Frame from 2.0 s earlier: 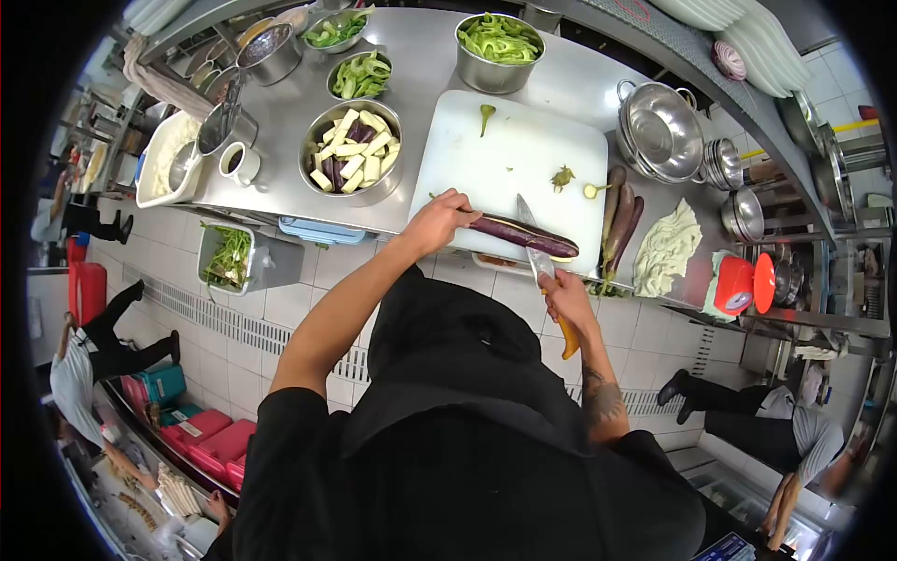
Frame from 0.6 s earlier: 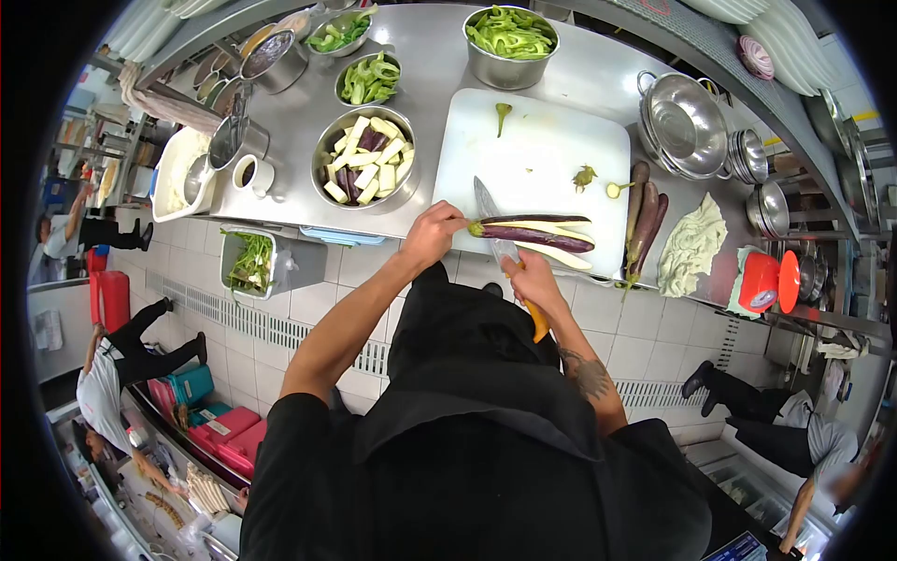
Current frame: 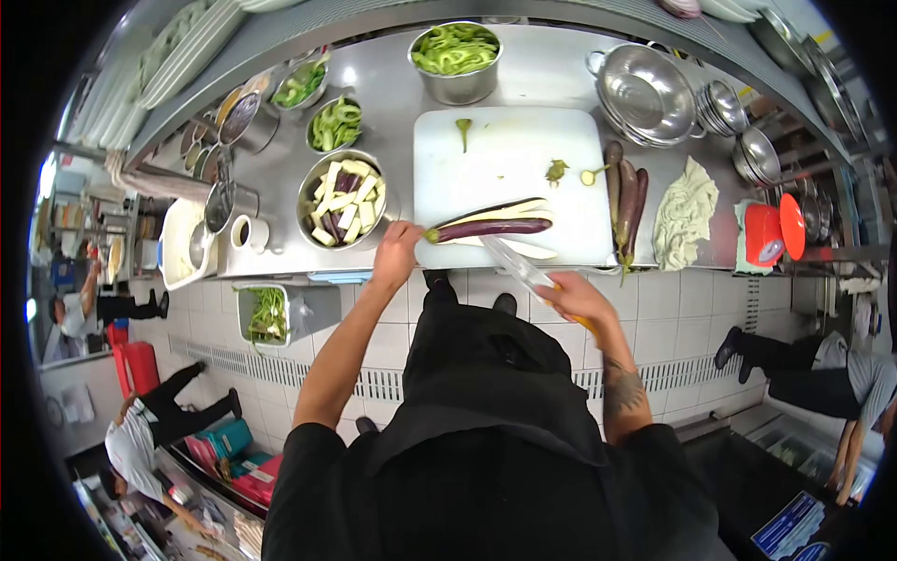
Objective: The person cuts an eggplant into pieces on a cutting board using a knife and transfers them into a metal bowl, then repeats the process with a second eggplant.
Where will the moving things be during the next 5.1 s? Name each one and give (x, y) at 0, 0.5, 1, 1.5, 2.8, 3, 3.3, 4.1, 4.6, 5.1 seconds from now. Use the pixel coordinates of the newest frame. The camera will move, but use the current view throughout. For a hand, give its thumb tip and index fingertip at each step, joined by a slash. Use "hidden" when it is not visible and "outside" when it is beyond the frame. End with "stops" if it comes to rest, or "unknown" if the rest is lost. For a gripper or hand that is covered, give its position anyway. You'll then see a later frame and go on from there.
orange-handled knife: (537, 279) (599, 288) (556, 269) (536, 247) (559, 277) (557, 275) (544, 282) (506, 242) (503, 264) (487, 245)
long purple eggplant: (488, 227) (495, 223) (495, 226) (487, 229) (476, 230) (477, 228) (481, 225) (485, 226) (478, 229) (466, 231)
left hand: (413, 239)/(424, 227) (500, 234)/(499, 203) (508, 232)/(513, 207) (505, 235)/(510, 212) (478, 222)/(478, 208) (477, 236)/(477, 213) (478, 238)/(474, 211) (483, 239)/(488, 216) (466, 244)/(470, 223) (454, 252)/(455, 229)
right hand: (536, 286)/(548, 296) (592, 316)/(600, 314) (562, 293)/(569, 276) (542, 269)/(550, 260) (558, 298)/(567, 301) (557, 299)/(567, 302) (547, 299)/(557, 297) (520, 275)/(523, 267) (519, 293)/(523, 281) (500, 270)/(503, 263)

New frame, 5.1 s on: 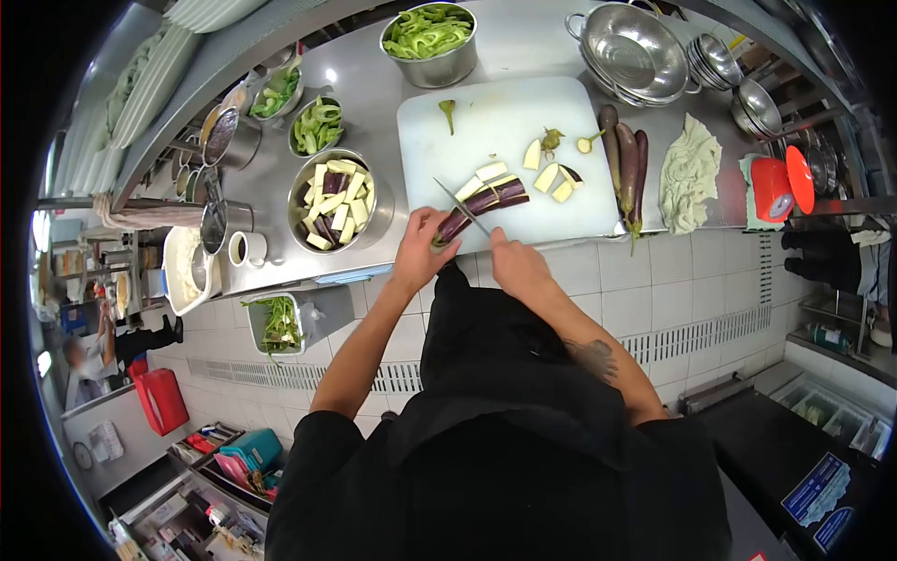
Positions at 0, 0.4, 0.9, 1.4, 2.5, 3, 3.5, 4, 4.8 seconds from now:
orange-handled knife: (484, 229) (488, 253) (475, 243) (567, 251) (592, 276) (581, 292) (635, 264) (607, 234) (550, 259)
green eggplant stem end: hidden hidden (446, 235) (422, 161) (439, 175) stops
handful of eggplant chunks: hidden hidden hidden (489, 194) (486, 171) (325, 169) hidden hidden hidden
left hand: (451, 241)/(448, 217) (439, 240)/(441, 222) (443, 242)/(444, 225) (432, 165)/(418, 151) (500, 180)/(499, 161) (349, 160)/(331, 144) (485, 222)/(456, 195) (549, 171)/(532, 136) (541, 179)/(538, 156)
right hand: (500, 253)/(503, 245) (509, 276)/(513, 267) (496, 259)/(498, 251) (568, 271)/(577, 272) (591, 294)/(599, 299) (579, 306)/(588, 316) (635, 277)/(643, 281) (610, 244)/(615, 252) (548, 254)/(547, 264)

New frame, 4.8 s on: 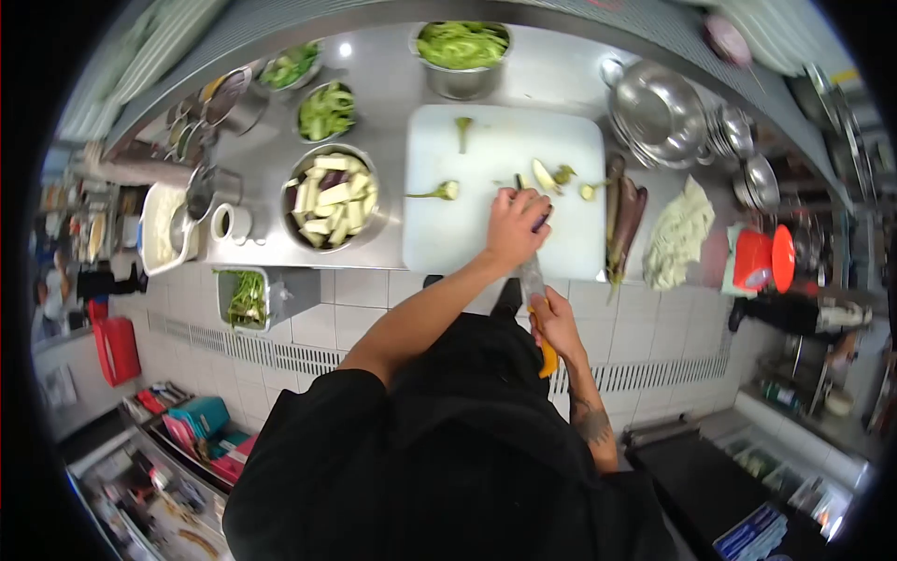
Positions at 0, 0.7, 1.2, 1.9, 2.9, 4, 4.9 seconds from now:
orange-handled knife: (534, 297) (527, 266) (569, 306) (514, 283) hidden (532, 256) (554, 308)
long purple eggplant: (634, 224) (634, 224) (634, 224) (634, 224) (621, 232) (506, 200) (471, 220)
handful of eggplant chunks: (527, 208) (325, 187) hidden hidden hidden hidden hidden
pale eggplant wedge: (542, 175) (542, 175) (542, 175) (317, 182) hidden hidden hidden
left hand: (541, 219)/(545, 197) (343, 196)/(333, 163) (498, 170)/(510, 148) (329, 185)/(318, 163) (649, 221)/(660, 184) (553, 169)/(553, 160) (496, 239)/(510, 229)
right hand: (532, 292)/(529, 301) (525, 282)/(535, 292) (570, 325)/(575, 329) (524, 302)/(529, 298) (532, 304)/(532, 298) (536, 275)/(533, 277) (558, 310)/(564, 283)

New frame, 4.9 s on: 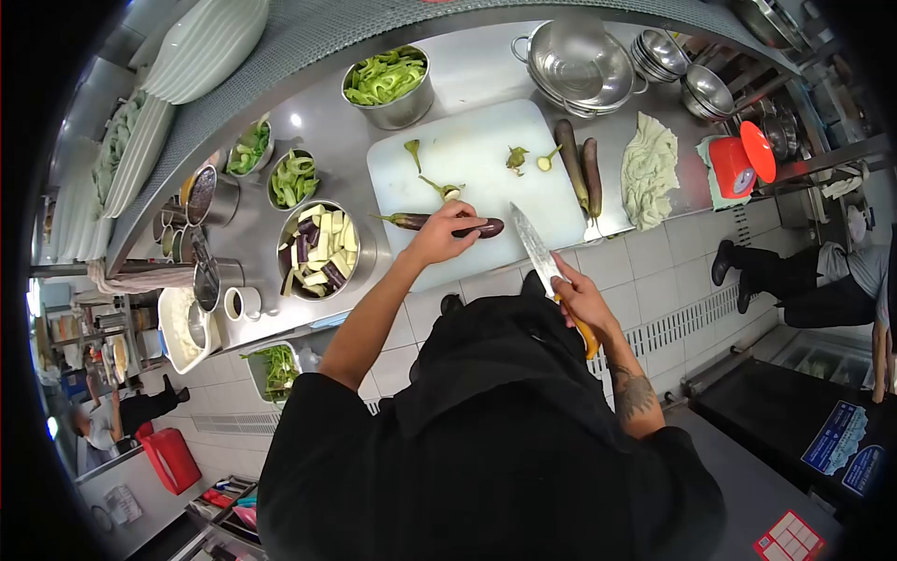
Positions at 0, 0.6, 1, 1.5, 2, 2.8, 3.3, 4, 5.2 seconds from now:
orange-handled knife: (551, 276) (546, 275) (524, 275) (525, 273) (490, 270) (486, 273) (597, 289) (561, 268) (520, 250)
long purple eggplant: (448, 224) (449, 225) (454, 229) (478, 242) (465, 244) (488, 235) (510, 238) (478, 237) (477, 231)
left hand: (475, 233)/(484, 220) (477, 233)/(485, 222) (486, 236)/(494, 224) (440, 250)/(453, 234) (427, 252)/(431, 243) (442, 255)/(446, 249) (490, 232)/(490, 214) (499, 234)/(501, 217) (477, 237)/(481, 222)
right hand: (554, 277)/(552, 252) (545, 276)/(542, 253) (522, 267)/(517, 247) (522, 270)/(521, 257) (487, 267)/(489, 252) (495, 277)/(490, 266) (600, 308)/(600, 287) (569, 281)/(571, 255) (530, 264)/(526, 246)

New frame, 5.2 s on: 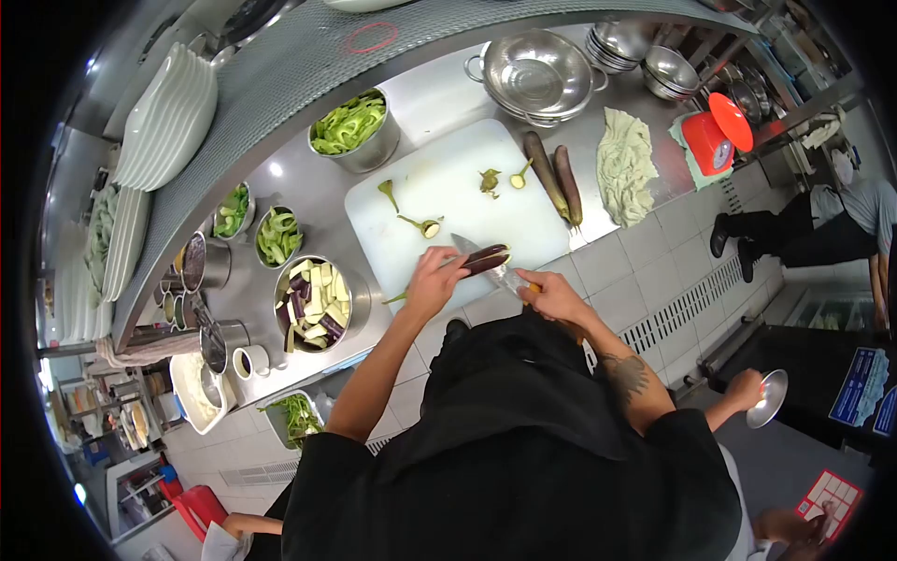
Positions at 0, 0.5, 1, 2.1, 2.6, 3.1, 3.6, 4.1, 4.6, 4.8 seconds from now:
orange-handled knife: (507, 276) (501, 284) (473, 287) (473, 280) (484, 205) (456, 184) (464, 184) stops
long purple eggplant: (458, 271) (448, 274) (438, 280) (499, 275) (462, 269) (468, 252) stops
left hand: (463, 271)/(464, 255) (417, 289)/(425, 274) (409, 298)/(412, 290) (426, 305)/(425, 300) (392, 303)/(384, 290) (411, 324)/(396, 306) (436, 302)/(435, 287) (432, 298)/(437, 286) (447, 307)/(447, 288) (453, 302)/(456, 287)
right hand: (520, 288)/(514, 270) (494, 291)/(491, 275) (462, 300)/(459, 282) (497, 306)/(499, 310) (510, 243)/(495, 220) (459, 185)/(457, 181) unknown

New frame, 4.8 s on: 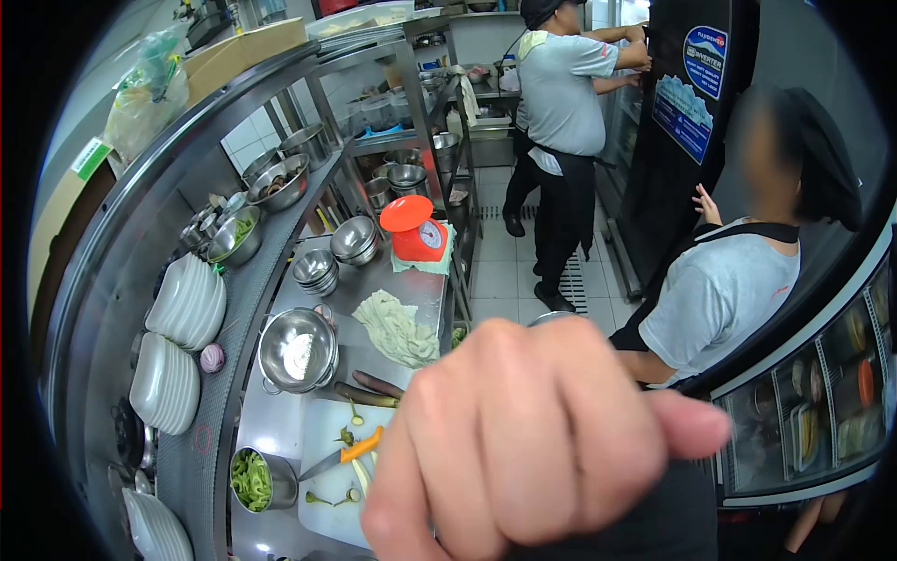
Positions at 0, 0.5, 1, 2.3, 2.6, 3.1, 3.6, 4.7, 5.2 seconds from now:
orange-handled knife: (342, 456) (342, 456) (337, 442) (399, 417) (403, 420) (401, 416) (403, 425) stops
left hand: (410, 513)/(400, 505) (390, 509)/(380, 503) (403, 485)/(354, 472) (394, 484)/(373, 475) (394, 480)/(366, 468) (393, 479)/(366, 466) (392, 482)/(369, 472) (388, 480)/(367, 470) (384, 482)/(362, 470)
right hand: (718, 443)/(568, 496) (377, 381)/(383, 377) (361, 434)/(358, 429) (426, 433)/(433, 428) (427, 434)/(437, 433) (422, 427)/(419, 418) (419, 435)/(415, 420) (421, 438)/(424, 428) (420, 439)/(423, 432)

